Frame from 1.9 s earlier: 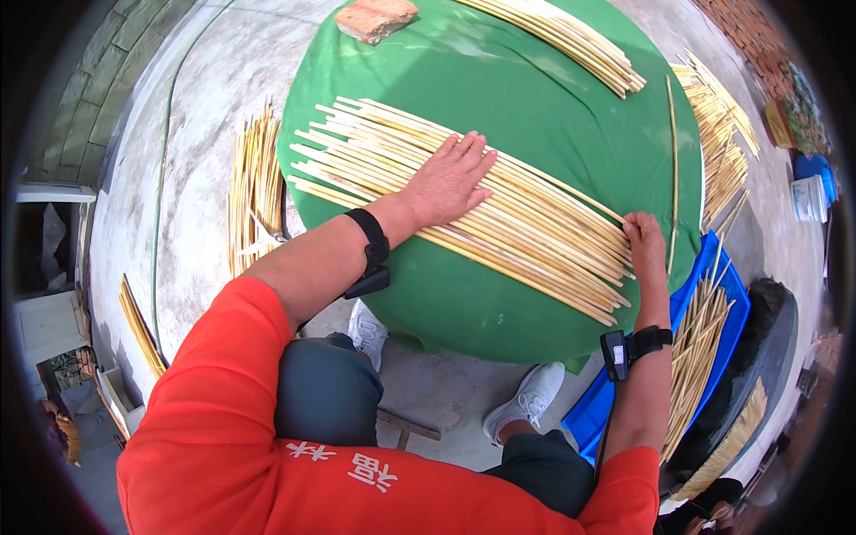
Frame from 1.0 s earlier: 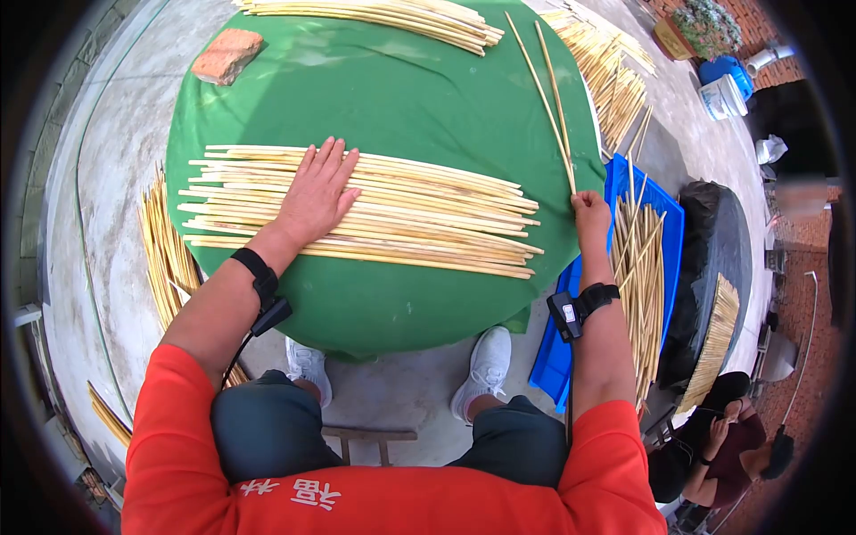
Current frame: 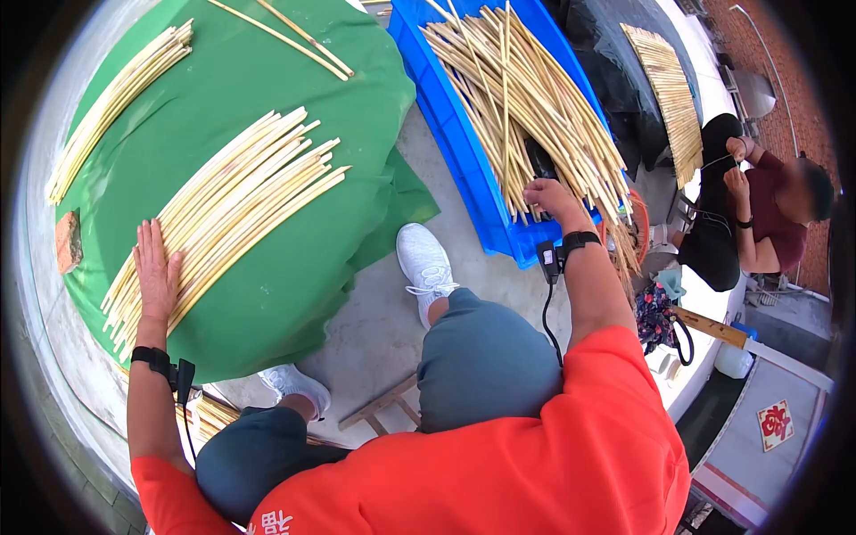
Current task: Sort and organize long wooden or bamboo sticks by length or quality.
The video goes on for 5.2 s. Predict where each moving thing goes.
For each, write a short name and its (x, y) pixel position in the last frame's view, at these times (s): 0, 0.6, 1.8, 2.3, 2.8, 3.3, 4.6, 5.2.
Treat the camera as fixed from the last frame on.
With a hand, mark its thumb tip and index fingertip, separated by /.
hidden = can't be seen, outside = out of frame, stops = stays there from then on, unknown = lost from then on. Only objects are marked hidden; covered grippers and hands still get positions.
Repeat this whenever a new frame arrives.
left hand: (176, 248)/(152, 217) (210, 358)/(195, 302) (230, 378)/(233, 329) stops
right hand: (523, 188)/(526, 185) (502, 176)/(520, 157) (506, 162)/(510, 150) (493, 151)/(492, 152) (491, 162)/(492, 160) (511, 170)/(521, 171) (496, 184)/(504, 176) (498, 185)/(501, 178)

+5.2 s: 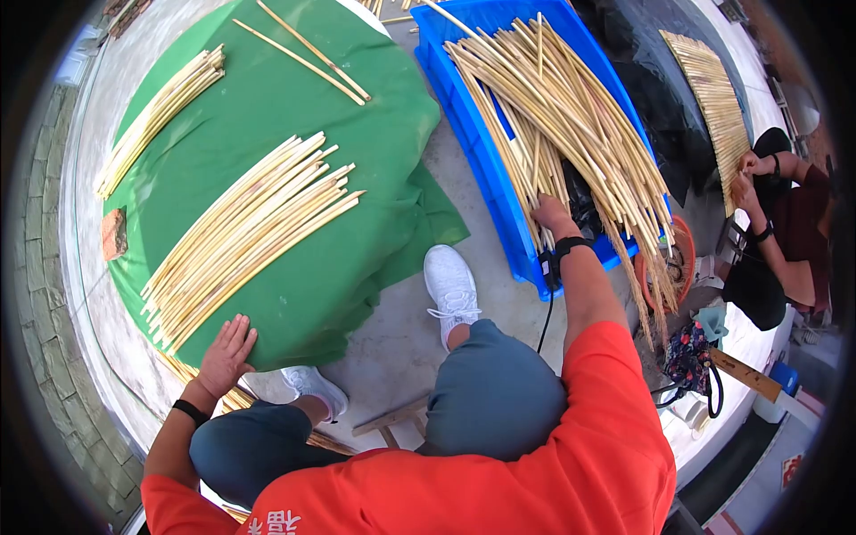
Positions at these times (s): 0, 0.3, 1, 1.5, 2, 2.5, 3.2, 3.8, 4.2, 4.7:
small bunch of pale sticks: (535, 147) (535, 150) (531, 146) (496, 130) (141, 216) (171, 225) (197, 206) (195, 209) (192, 210) (200, 202)
right hand: (532, 209)/(537, 201) (531, 211)/(536, 206) (571, 219)/(579, 227) (602, 257)/(606, 260) (207, 207)/(227, 190) (246, 169)/(249, 154) (293, 128)/(288, 115) (320, 109)/(321, 101) (305, 114)/(302, 104) (304, 117)/(299, 106)

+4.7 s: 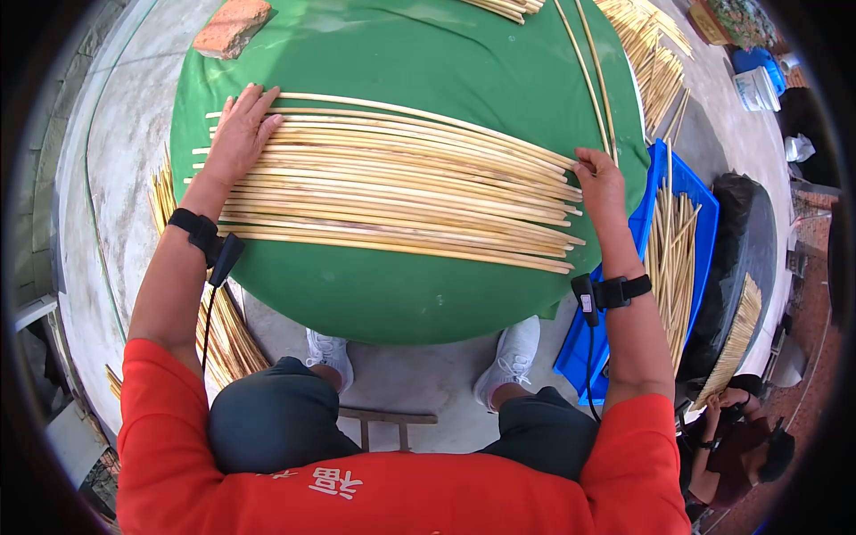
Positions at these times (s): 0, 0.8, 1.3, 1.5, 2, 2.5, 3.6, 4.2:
small bunch of pale sticks: (417, 115) (391, 128) (390, 123) stops
left hand: (276, 113)/(273, 85) (299, 137)/(293, 99) unknown
right hand: (576, 162)/(579, 147) (485, 186)/(506, 133) (481, 188)/(499, 132) unknown

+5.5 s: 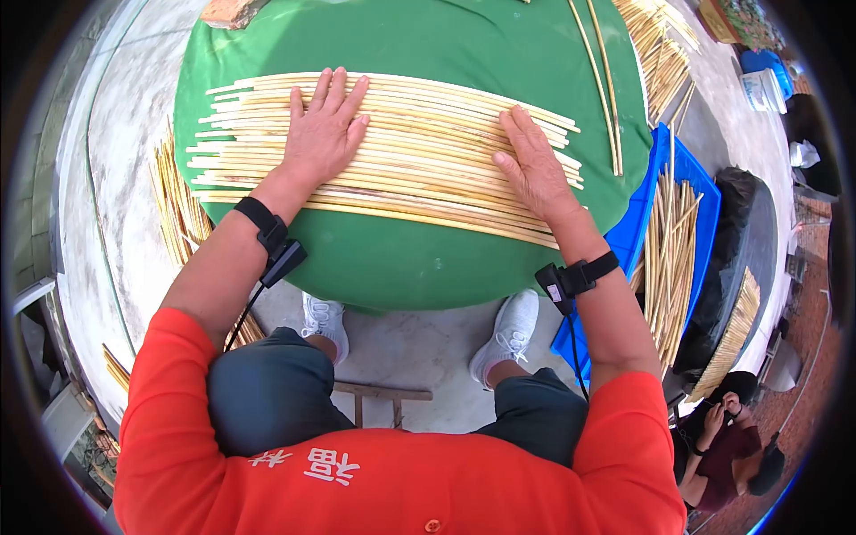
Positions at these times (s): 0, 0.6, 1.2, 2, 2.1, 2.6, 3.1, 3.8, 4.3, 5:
small bunch of pale sticks: (408, 84) (408, 84) (390, 81) (410, 84) (411, 82) (414, 84) (409, 83) (409, 83) (409, 83) hidden
right hand: (493, 151)/(512, 108) (556, 131)/(559, 130) (554, 128)/(554, 127) (571, 132)/(573, 131) (574, 136)/(577, 134) (569, 135)/(572, 136) (547, 120)/(561, 91) (471, 173)/(489, 119) unknown

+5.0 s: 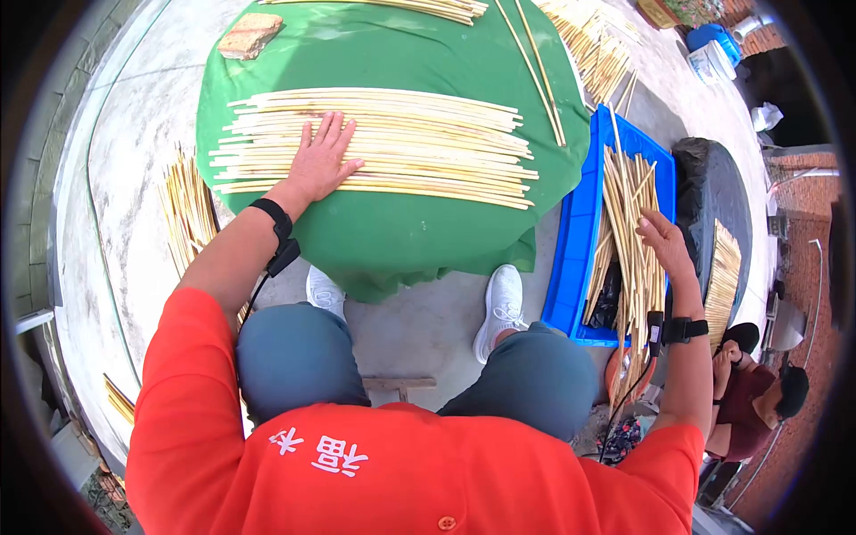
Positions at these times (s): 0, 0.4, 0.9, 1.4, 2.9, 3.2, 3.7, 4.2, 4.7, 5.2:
thick bundle of long stalks: hidden hidden hidden hidden (634, 240) (634, 240) (623, 233) (645, 242) (633, 259) (632, 296)
left hand: (357, 156)/(350, 116) (391, 212)/(413, 160) (465, 218)/(484, 168) (459, 210)/(477, 170) stops
right hand: (639, 221)/(638, 210) (577, 339)/(579, 333) (600, 294)/(604, 289) (600, 286)/(606, 284) (596, 268)/(604, 269) (586, 259)/(609, 260) (586, 265)/(597, 265) (620, 271)/(618, 261) (599, 307)/(593, 299) (601, 361)/(598, 349)

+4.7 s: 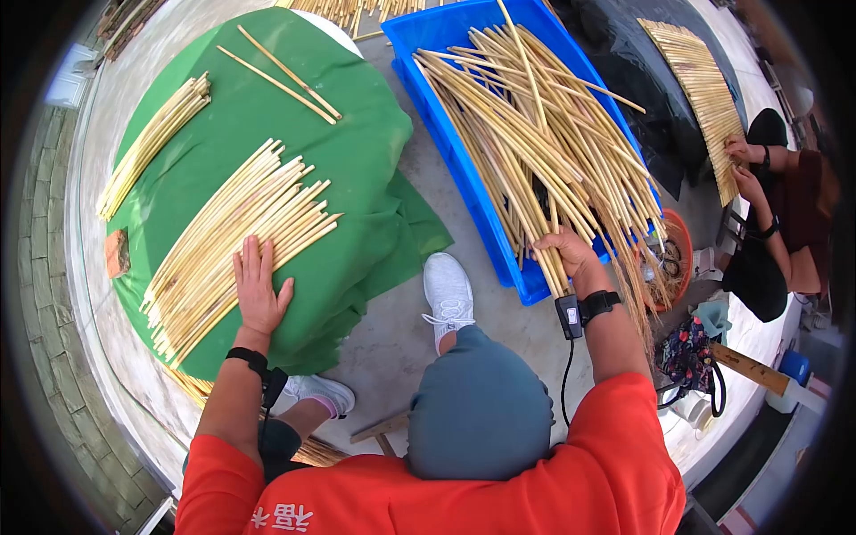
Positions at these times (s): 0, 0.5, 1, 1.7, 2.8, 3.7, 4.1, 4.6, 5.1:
thick bundle of long stalks: (511, 167) (547, 215) (608, 344) (551, 170) (540, 120) hidden hidden hidden hidden
right hand: (536, 240)/(529, 232) (576, 307)/(570, 289) (618, 437)/(617, 414) (570, 257)/(571, 223) (515, 171)/(520, 173) (526, 187)/(521, 175) (512, 181)/(516, 184) (507, 177)/(504, 175) (511, 183)/(513, 177)

